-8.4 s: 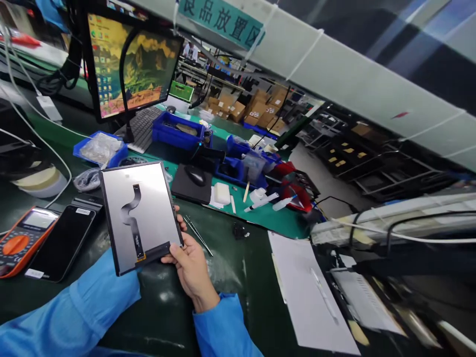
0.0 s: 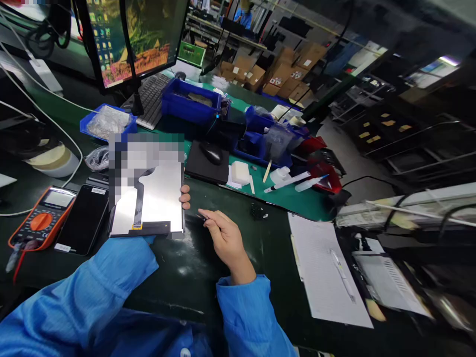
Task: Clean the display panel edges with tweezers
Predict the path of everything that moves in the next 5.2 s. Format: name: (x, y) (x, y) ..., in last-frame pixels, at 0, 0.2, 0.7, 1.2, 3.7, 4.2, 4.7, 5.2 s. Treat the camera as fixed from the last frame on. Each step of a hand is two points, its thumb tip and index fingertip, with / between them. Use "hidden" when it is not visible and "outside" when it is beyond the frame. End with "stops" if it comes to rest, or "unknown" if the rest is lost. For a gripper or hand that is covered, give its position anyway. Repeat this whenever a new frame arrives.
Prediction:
metal tweezers: (204, 219) (199, 222) (198, 225) (199, 226) (199, 229) stops
right hand: (205, 221)/(196, 212) (200, 222)/(192, 217) (197, 223)/(190, 221) (196, 225)/(190, 222) (194, 229)/(189, 228) stops

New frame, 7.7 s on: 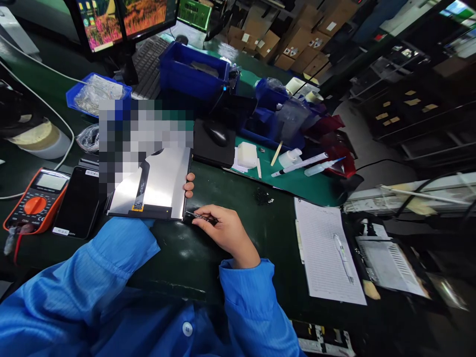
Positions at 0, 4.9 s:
right hand: (193, 219)/(191, 214) (216, 198)/(217, 188)

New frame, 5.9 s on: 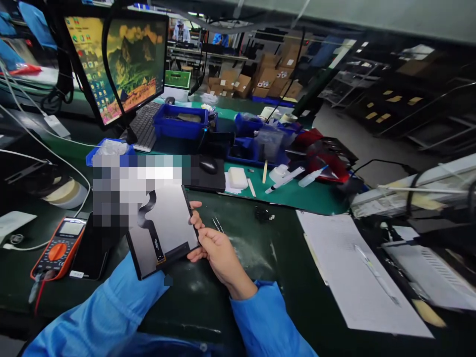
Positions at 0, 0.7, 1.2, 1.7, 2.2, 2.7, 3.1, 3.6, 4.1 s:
left hand: (174, 206)/(196, 206) (175, 207)/(194, 206) (175, 208)/(193, 206) (175, 210)/(194, 207) (172, 208)/(191, 203) (176, 212)/(195, 207) (184, 212)/(195, 206) stops
right hand: (193, 231)/(193, 239) (195, 231)/(196, 240) (194, 232)/(195, 241) (192, 231)/(195, 242) (193, 233)/(195, 242) (198, 235)/(199, 242) (198, 234)/(199, 242) (199, 237)/(201, 243) (197, 235)/(197, 242)

